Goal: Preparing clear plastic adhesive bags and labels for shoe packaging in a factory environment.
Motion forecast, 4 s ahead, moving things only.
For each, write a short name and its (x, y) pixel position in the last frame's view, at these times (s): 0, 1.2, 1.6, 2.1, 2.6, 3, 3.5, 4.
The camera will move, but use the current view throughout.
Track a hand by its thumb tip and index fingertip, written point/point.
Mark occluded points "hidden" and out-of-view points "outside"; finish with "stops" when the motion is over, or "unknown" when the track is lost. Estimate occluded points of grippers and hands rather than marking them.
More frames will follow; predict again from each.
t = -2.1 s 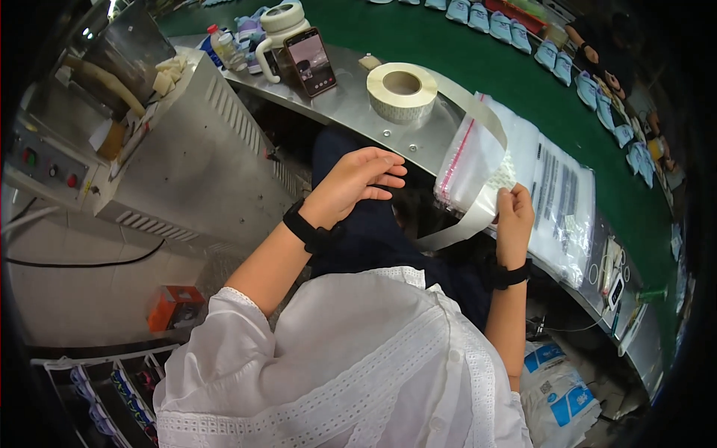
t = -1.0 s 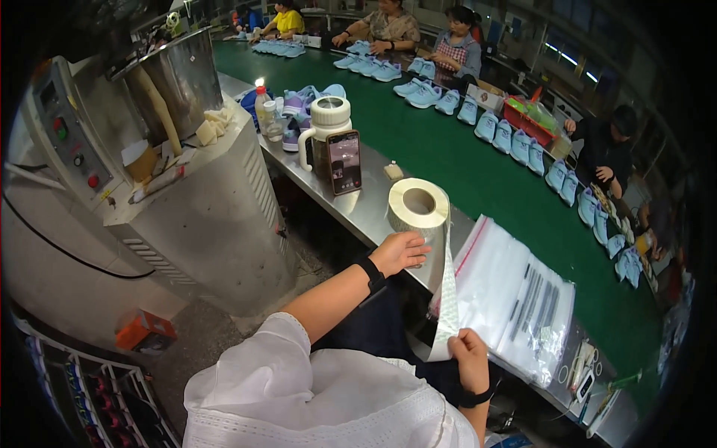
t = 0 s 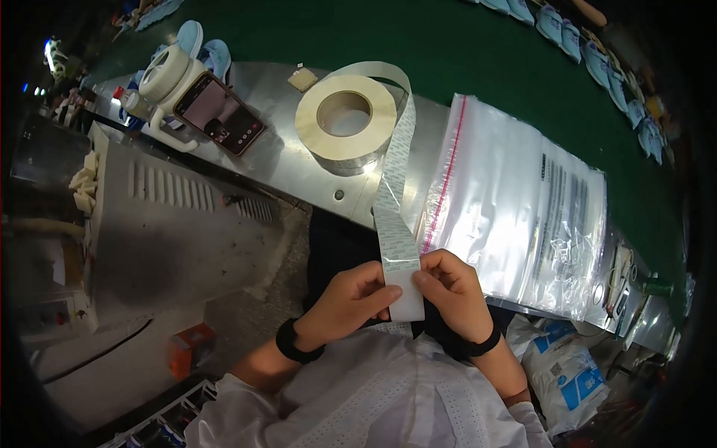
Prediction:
clear plastic adhesive bag: (515, 207) (521, 211) (516, 215) (516, 212) (519, 209) (526, 210) (528, 212) (542, 193)
small white label: hidden (444, 283) (429, 276) (418, 272) (481, 202) (492, 218) (503, 220) (538, 222)
left hand: (395, 289)/(396, 279) (425, 271)/(443, 242) (415, 270)/(432, 244) (407, 262)/(428, 245) (473, 187)/(487, 203) (496, 203)/(495, 210) (515, 181)/(505, 202) (467, 210)/(460, 196)
right hand: (416, 277)/(412, 271) (448, 251)/(462, 250) (450, 248)/(465, 245) (469, 242)/(475, 244) (482, 238)/(481, 240) (481, 264)/(497, 242) (480, 267)/(498, 244) (578, 265)/(568, 253)

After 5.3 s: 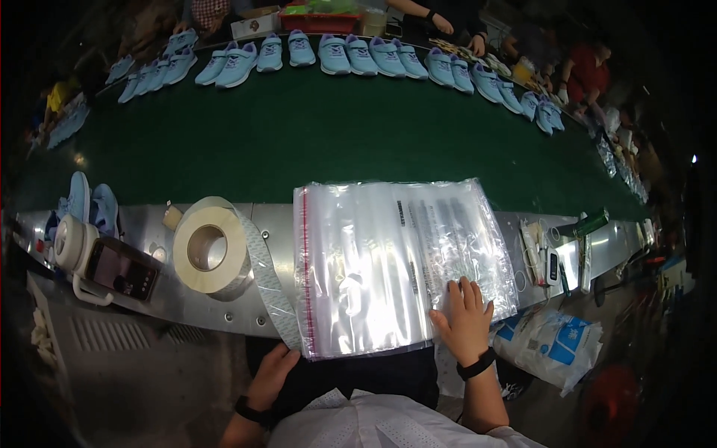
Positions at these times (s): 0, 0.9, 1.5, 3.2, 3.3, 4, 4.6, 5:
label roll with trailing backing strip: (213, 251) (219, 249) (203, 243) (223, 234) stops
clear plastic adhesive bag: (370, 269) (370, 269) (370, 269) (386, 248) (381, 249) (376, 250) (459, 245) (465, 256)
small white label: hidden hidden hidden (370, 300) (376, 268) (432, 271) (468, 273) hidden
left hand: (295, 352)/(303, 345) (248, 289)/(264, 283) (291, 381)/(280, 364) (346, 308)/(340, 305) (360, 272)/(365, 273) (375, 254)/(389, 268) (331, 318)/(324, 271) (259, 339)/(268, 340)
right hand: (433, 314)/(454, 286) (357, 377)/(362, 372) (321, 377)/(324, 371) (375, 298)/(375, 299) (374, 300)/(376, 304) (365, 337)/(376, 288) (490, 286)/(481, 280) (509, 304)/(504, 304)

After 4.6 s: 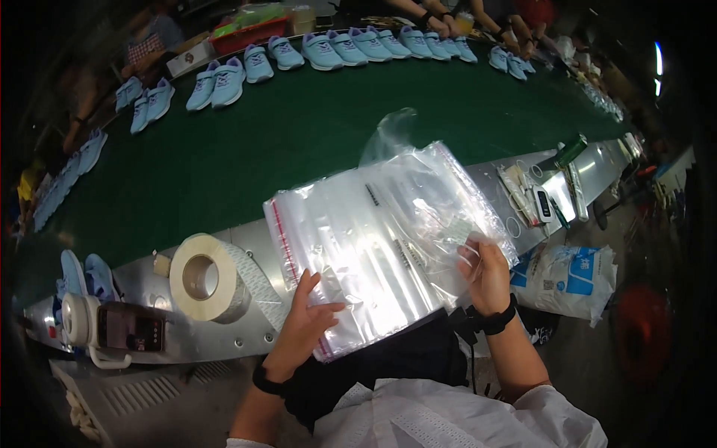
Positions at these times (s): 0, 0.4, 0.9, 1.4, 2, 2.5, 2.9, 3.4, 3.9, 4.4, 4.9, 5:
clear plastic adhesive bag: (435, 213) (446, 221) (456, 213) hidden hidden hidden hidden hidden hidden hidden hidden hidden
clear plastic adhesive bag: (347, 258) (347, 258) (347, 258) (347, 258) (347, 258) (347, 258) (347, 258) (356, 233) (358, 229) (364, 233) (364, 231) (367, 225)
small white label: hidden hidden hidden hidden hidden (314, 361) (277, 349) (325, 280) (323, 279) (337, 276) (376, 247) (370, 242)
left hand: (330, 319)/(310, 276) (271, 358)/(280, 357) (307, 352)/(304, 355) (288, 354)/(304, 348) (327, 363)/(316, 352) (322, 364)/(314, 352) (268, 351)/(272, 343) (308, 287)/(328, 277) (305, 286)/(326, 280) (319, 275)/(334, 270) (375, 255)/(372, 254) (368, 236)/(379, 239)
right hand: (481, 243)/(470, 240) (508, 255)/(503, 256) (459, 258)/(478, 232) (343, 378)/(330, 366) (330, 358)/(325, 356) (326, 353)/(326, 351) (343, 358)/(345, 352) (351, 305)/(368, 288) (355, 289)/(371, 281) (376, 275)/(385, 274) (379, 279)/(374, 272) (376, 295)/(368, 270)

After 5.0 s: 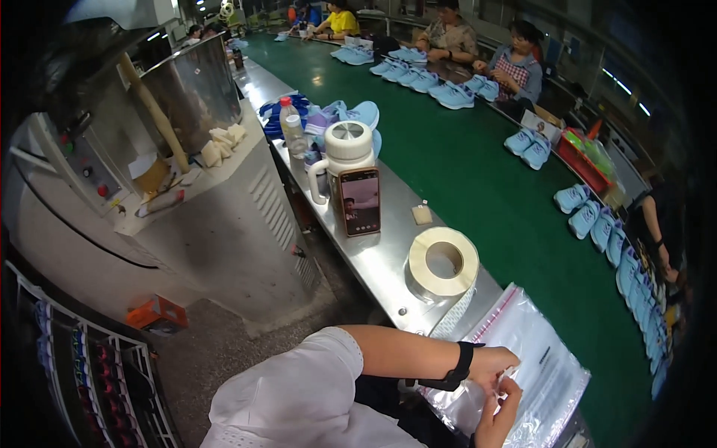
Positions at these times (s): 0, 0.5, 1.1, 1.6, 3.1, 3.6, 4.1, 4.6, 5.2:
label roll with trailing backing strip: (441, 263) (441, 263) (441, 263) (441, 263) (457, 264) (451, 255) (456, 256) (455, 263) (455, 263)
clear plastic adhesive bag: (527, 364) (516, 359) (512, 362) (547, 405) hidden hidden hidden hidden hidden
clear plastic adhesive bag: hidden hidden hidden (517, 361) (517, 361) (517, 361) (517, 361) (515, 367) (526, 374)
small white label: (507, 373) hidden hidden (551, 422) hidden hidden hidden hidden hidden
small white label: hidden hidden hidden hidden hidden (412, 387) (426, 364) (418, 416) (480, 378)
left hand: (516, 369)/(508, 378) (485, 356)/(488, 364) (452, 373)/(454, 381) (406, 354)/(409, 368) (404, 353)/(414, 344) (413, 393)/(415, 384) (422, 359)/(424, 359) (416, 407)/(435, 387) (494, 368)/(489, 374)
right hand: (487, 398)/(501, 383) (466, 393)/(498, 374) (478, 383)/(476, 385) outside (412, 420)/(419, 421) (418, 394)/(420, 391) (428, 409)/(430, 409) (466, 387)/(470, 391) (490, 405)/(494, 402)

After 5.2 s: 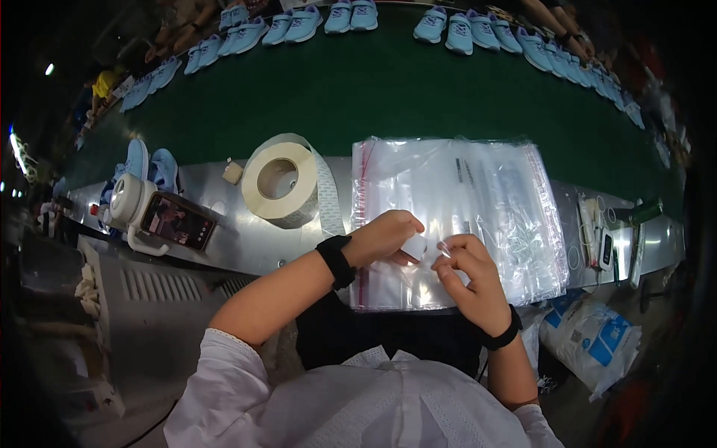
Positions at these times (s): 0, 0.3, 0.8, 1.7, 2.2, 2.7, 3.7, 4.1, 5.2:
clear plastic adhesive bag: (437, 218) (434, 211) (512, 201) hidden hidden hidden hidden hidden hidden
clear plastic adhesive bag: hidden hidden (408, 223) (408, 223) (408, 223) (408, 223) (426, 210) (429, 216) (500, 197)
small white label: (414, 246) (417, 242) (529, 230) hidden hidden hidden hidden hidden hidden
small white label: hidden hidden hidden hidden hidden (357, 318) (397, 313) (394, 251) (496, 231)
left hand: (416, 227)/(422, 234) (387, 216)/(412, 240) (311, 288)/(324, 292) (330, 277)/(352, 284) (314, 283)/(311, 270) (354, 317)/(350, 307) (390, 304)/(380, 267) (390, 239)/(408, 240) (372, 260)/(378, 246)
right hand: (440, 270)/(440, 264) (409, 299)/(418, 256) (560, 251)/(556, 253) (379, 316)/(381, 313) (395, 344)/(398, 337) (366, 312)/(364, 305) (415, 263)/(429, 257) (441, 266)/(441, 266) (537, 235)/(528, 232)

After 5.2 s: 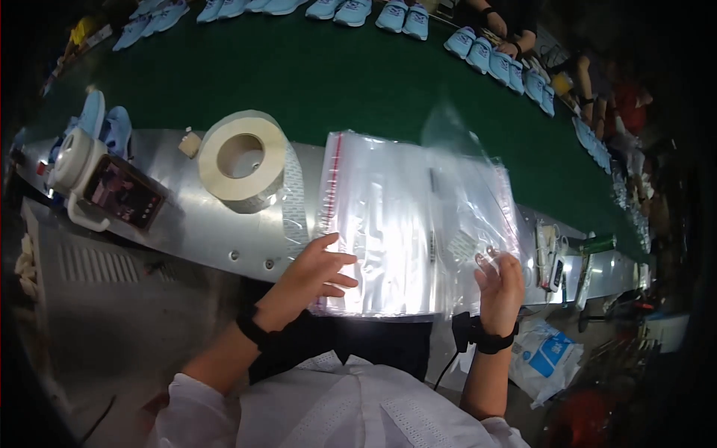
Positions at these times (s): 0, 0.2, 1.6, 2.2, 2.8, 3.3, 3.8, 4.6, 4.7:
clear plastic adhesive bag: (470, 213) (485, 216) hidden hidden hidden hidden hidden hidden hidden
clear plastic adhesive bag: (381, 224) (381, 224) (381, 224) (381, 224) (401, 219) (411, 215) (405, 222) (472, 242) (472, 242)
small white label: (463, 245) (481, 254) hidden hidden hidden hidden hidden hidden hidden
small white label: hidden hidden (309, 313) (265, 272) (327, 270) (378, 241) (386, 250) hidden hidden
left hand: (337, 261)/(342, 246) (319, 270)/(330, 261) (317, 317)/(311, 301) (247, 264)/(262, 264) (314, 257)/(330, 250) (375, 222)/(383, 224) (333, 262)/(350, 257) (293, 306)/(296, 309) (290, 302)/(293, 305)
right hand: (503, 254)/(494, 250) (516, 282)/(512, 279) (319, 309)/(320, 305) (362, 296)/(367, 299) (373, 264)/(384, 266) (402, 275)/(405, 266) (383, 277)/(381, 260) (484, 278)/(491, 261) (458, 284)/(462, 268)

